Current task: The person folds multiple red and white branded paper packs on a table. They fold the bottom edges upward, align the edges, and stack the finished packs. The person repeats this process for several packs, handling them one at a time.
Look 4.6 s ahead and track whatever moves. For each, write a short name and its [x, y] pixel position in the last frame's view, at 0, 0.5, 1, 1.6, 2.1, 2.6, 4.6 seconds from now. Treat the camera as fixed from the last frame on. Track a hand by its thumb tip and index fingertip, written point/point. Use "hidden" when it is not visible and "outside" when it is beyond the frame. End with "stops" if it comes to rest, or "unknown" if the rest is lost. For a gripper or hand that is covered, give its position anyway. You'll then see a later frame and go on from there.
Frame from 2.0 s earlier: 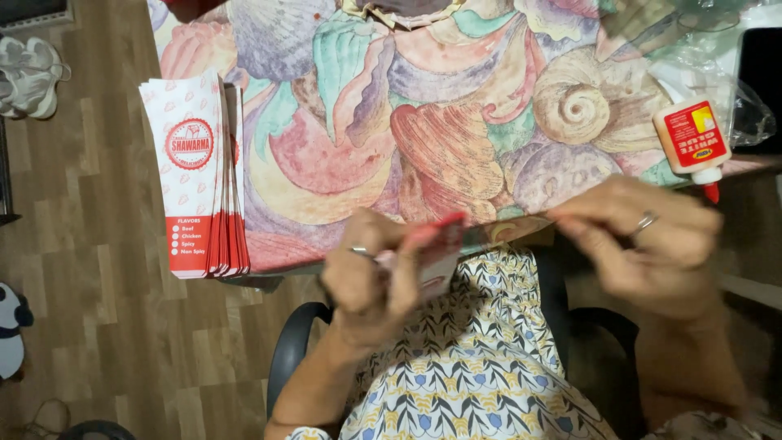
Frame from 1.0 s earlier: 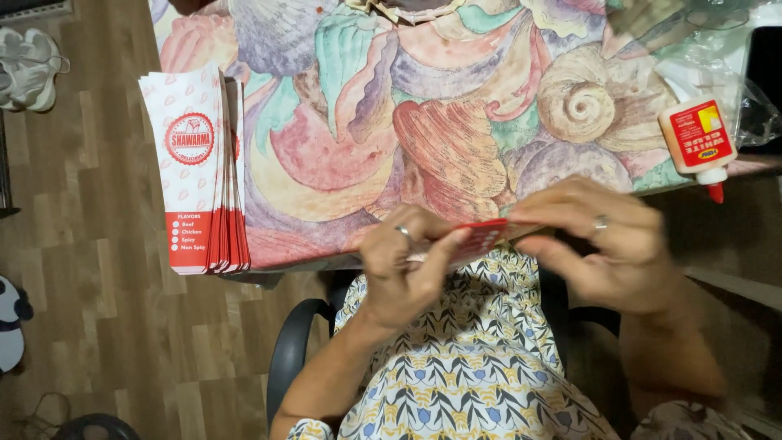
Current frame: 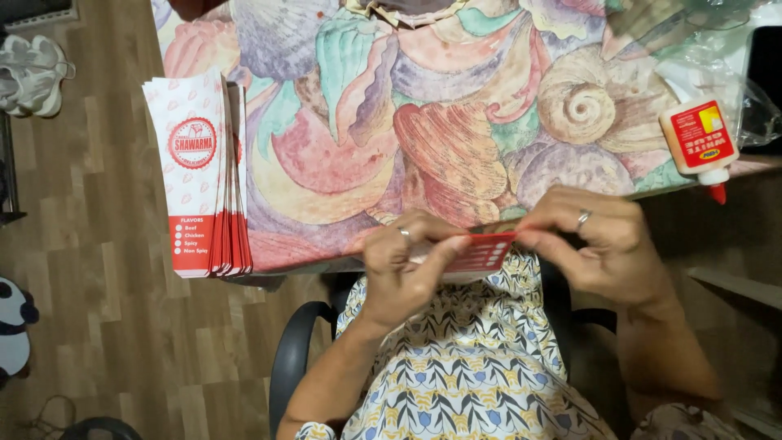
bunch of red and white paper packs: [474, 257] [486, 257] [459, 276] [500, 238] [417, 188] [408, 186] hidden
left hand: [461, 239]/[462, 237] [485, 246]/[483, 224] [440, 238]/[432, 240] [452, 272]/[453, 236] [365, 201]/[327, 167] [364, 193]/[338, 172] [240, 214]/[166, 202]
right hand: [513, 235]/[514, 234] [505, 237]/[506, 234] [548, 225]/[549, 225] [572, 188]/[577, 185] [487, 184]/[488, 150] [490, 174]/[486, 170] unknown

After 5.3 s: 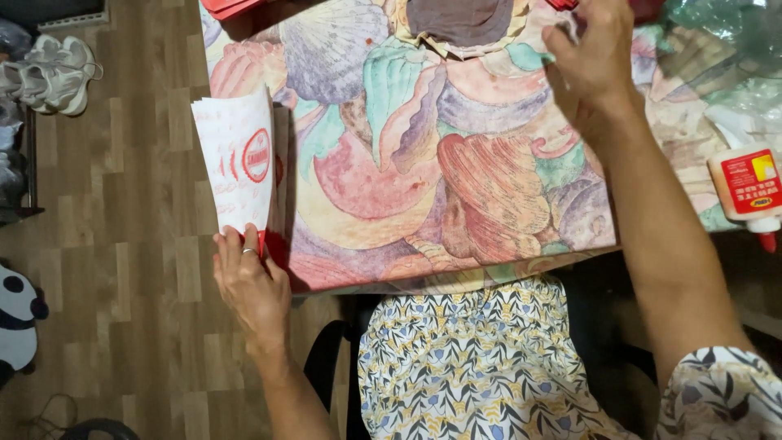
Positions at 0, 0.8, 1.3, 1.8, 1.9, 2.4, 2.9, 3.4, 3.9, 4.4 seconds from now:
red and white shawarma paper pack: [253, 181] [433, 153] [474, 151] [478, 156] [478, 156] [479, 160] [482, 165] [481, 167] [480, 166] [482, 187]
pale red and white shawarma paper pack: [230, 183] [376, 170] stops
left hand: [267, 255]/[252, 227] [481, 268]/[449, 218] [490, 256]/[487, 242] [502, 258]/[494, 237] [500, 256]/[493, 239] [498, 256]/[492, 252] [498, 259]/[492, 254] [495, 250]/[488, 252] [494, 252]/[489, 249] [491, 255]/[485, 256]

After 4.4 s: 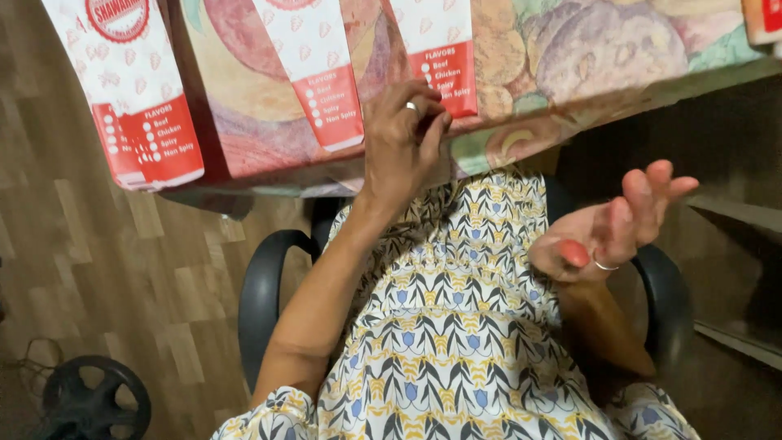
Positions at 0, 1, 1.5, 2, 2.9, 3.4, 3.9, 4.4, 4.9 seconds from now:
red and white shawarma paper pack: [435, 24] [440, 79] [440, 79] [440, 79] [440, 79] [440, 79] [440, 79] [418, 17] outside
left hand: [447, 113]/[439, 114] [439, 198]/[369, 144] unknown

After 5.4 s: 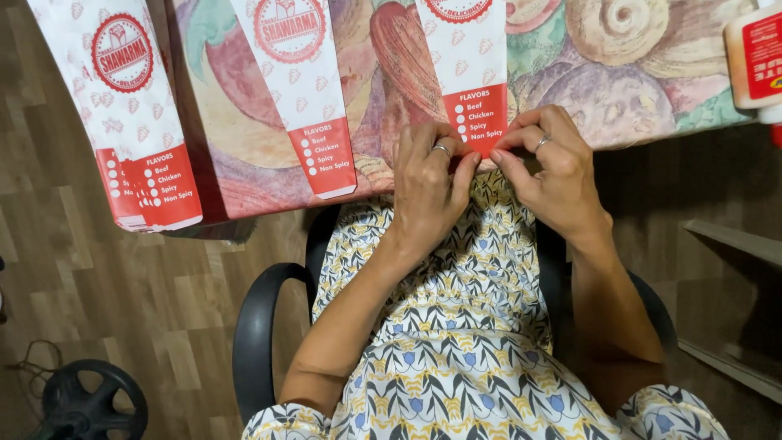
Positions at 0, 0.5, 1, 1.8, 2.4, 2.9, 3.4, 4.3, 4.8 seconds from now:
red and white shawarma paper pack: [467, 46] [465, 47] [464, 36] [650, 18] [595, 53] stops
pale red and white shawarma paper pack: [303, 73] [303, 73] [301, 68] [303, 68] [297, 86] [294, 89] [292, 94] [313, 79] [561, 51]
left hand: [474, 154]/[463, 160] [460, 157]/[457, 146] [338, 155]/[307, 127] [395, 187]/[356, 131] [336, 198]/[327, 188] [323, 197]/[319, 195] [316, 193]/[311, 188] [329, 185]/[328, 158] [374, 176]/[373, 156]
right hand: [495, 149]/[502, 149] [504, 145]/[498, 135] [469, 131]/[508, 91] [658, 87]/[681, 90] [359, 189]/[359, 184] [333, 191]/[341, 189] [350, 178]/[354, 176] [358, 144]/[361, 130] [589, 98]/[590, 87]

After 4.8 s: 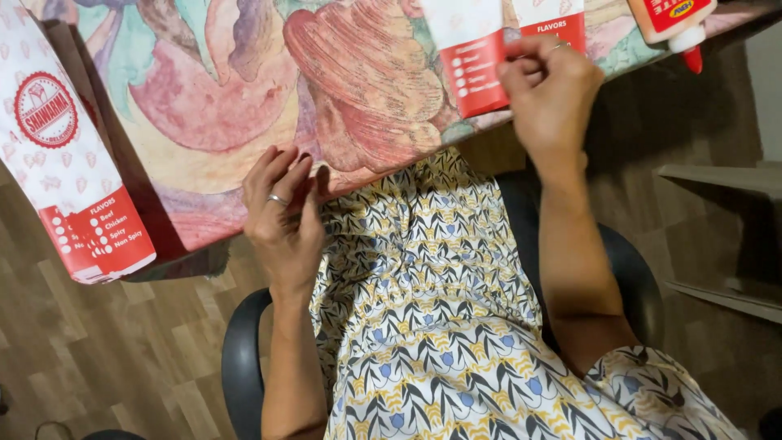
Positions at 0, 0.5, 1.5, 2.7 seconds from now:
red and white shawarma paper pack: [550, 15] [545, 39] [550, 65] [572, 62]
pale red and white shawarma paper pack: [466, 22] [489, 54] stops
red and white shawarma paper pack: [70, 152] [70, 152] [71, 166] [354, 67]
left hand: [313, 177]/[305, 158] [296, 174]/[290, 160] [156, 185]/[98, 207] [405, 131]/[372, 132]
right hand: [507, 63]/[505, 52] [547, 68]/[569, 35] [530, 65]/[576, 48] [411, 116]/[388, 83]

